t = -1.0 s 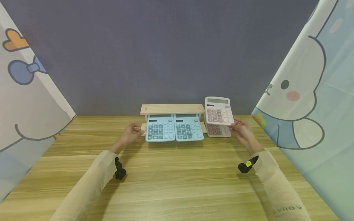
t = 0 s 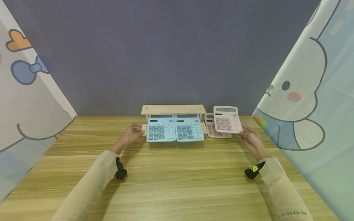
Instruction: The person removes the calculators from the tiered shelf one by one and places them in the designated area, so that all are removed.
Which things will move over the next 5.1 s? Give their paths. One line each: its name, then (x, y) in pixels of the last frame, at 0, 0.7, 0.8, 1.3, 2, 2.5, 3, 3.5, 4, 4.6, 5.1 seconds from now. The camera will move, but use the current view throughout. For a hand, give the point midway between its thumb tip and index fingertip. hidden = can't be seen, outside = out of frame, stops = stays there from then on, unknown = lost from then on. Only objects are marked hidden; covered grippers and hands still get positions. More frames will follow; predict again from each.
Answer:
pink calculator: (228, 119) (232, 124) (233, 124) (238, 124) (243, 124) stops
right hand: (243, 130) (248, 134) (249, 134) (253, 134) (258, 134) (258, 134) (257, 133) (256, 134) stops

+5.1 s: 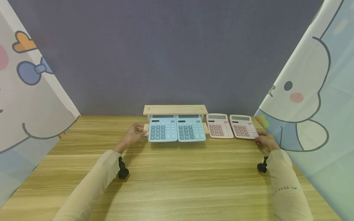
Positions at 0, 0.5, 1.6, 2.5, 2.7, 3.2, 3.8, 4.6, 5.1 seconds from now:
right hand: (260, 137) (260, 137) (254, 133) (239, 136) (235, 137) (225, 140) (214, 142) (206, 137) (205, 137)

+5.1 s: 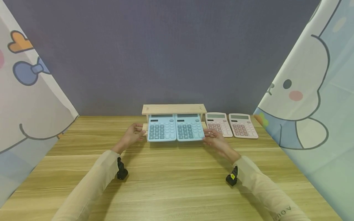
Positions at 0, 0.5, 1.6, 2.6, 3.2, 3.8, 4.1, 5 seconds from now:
blue calculator: (190, 127) (190, 127) (190, 128) (191, 129) (193, 129) (198, 131) (200, 132) (211, 137)
right hand: (204, 136) (204, 136) (204, 136) (206, 138) (209, 140) (213, 141) (216, 143) (227, 148)

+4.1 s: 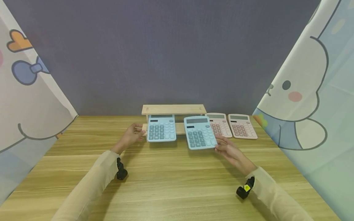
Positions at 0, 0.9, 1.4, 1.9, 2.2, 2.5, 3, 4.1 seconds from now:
blue calculator: (200, 133) (211, 137) (218, 138) (224, 141) (225, 142) stops
right hand: (216, 143) (227, 148) (236, 150) (242, 153) stops

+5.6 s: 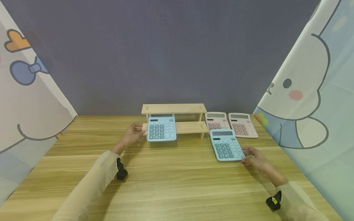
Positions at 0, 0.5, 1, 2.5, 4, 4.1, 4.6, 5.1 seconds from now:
right hand: (245, 158) (246, 159) (246, 158) (209, 152) (176, 140) (176, 139) (174, 138) (173, 138)

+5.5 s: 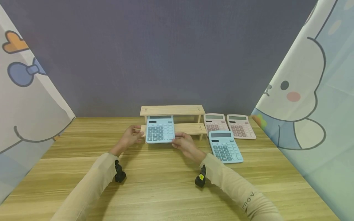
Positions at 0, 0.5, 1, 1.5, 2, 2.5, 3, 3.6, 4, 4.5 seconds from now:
blue calculator: (160, 130) (160, 129) (160, 129) (161, 130) (161, 130) (162, 131) (163, 132) (165, 132) (168, 132) (174, 132)
right hand: (172, 140) (172, 139) (172, 139) (172, 139) (173, 139) (174, 140) (175, 142) (177, 143) (181, 143) (188, 144)

